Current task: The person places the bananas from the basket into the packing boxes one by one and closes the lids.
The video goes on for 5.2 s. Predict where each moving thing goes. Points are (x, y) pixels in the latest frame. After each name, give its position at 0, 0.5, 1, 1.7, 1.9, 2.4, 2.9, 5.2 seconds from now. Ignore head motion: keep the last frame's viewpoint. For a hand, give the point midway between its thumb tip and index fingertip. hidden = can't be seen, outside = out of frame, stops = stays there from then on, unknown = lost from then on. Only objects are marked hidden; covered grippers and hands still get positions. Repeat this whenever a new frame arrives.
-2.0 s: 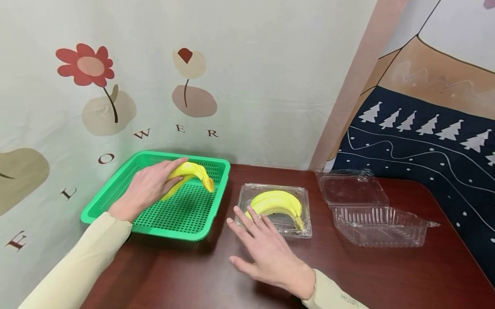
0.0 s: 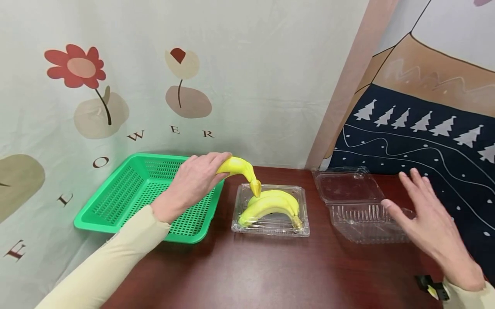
yellow banana bunch: (234, 166) (250, 165) (263, 167) (277, 171) (286, 173) (304, 181) (340, 194) (366, 222)
clear plastic clamshell box: (365, 212) (365, 212) (365, 212) (360, 216) (356, 218) (356, 218) (354, 221) hidden
left hand: (223, 168) (241, 167) (253, 169) (267, 173) (274, 175) (294, 181) (329, 194) (357, 218)
right hand: (388, 187) (417, 181) (412, 193) (392, 217) (387, 223) stops

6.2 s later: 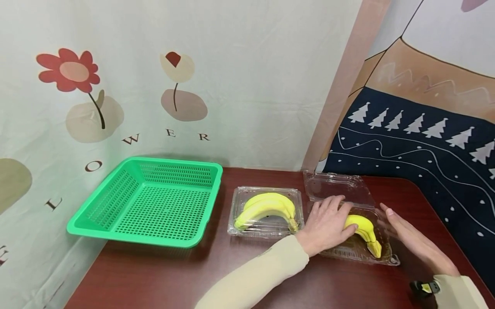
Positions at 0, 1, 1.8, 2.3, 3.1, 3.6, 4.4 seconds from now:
clear plastic clamshell box: (350, 225) (350, 225) (351, 223) (352, 220) (356, 215) (358, 218) (359, 222)
left hand: (348, 216) (334, 204) (318, 194) (317, 192) stops
right hand: (377, 207) (372, 200) (370, 197) (373, 194) (385, 191) (391, 190) (396, 196)

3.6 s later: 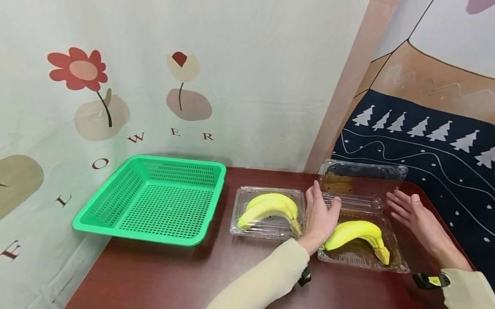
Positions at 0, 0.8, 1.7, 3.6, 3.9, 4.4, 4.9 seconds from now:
clear plastic clamshell box: (361, 220) (362, 224) (362, 229) (362, 236) stops
left hand: (320, 188) (322, 191) (326, 198) (326, 223) (327, 231) (324, 239) (321, 241)
right hand: (395, 193) (401, 199) (405, 203) (402, 231) (398, 235) (396, 238) (396, 241)

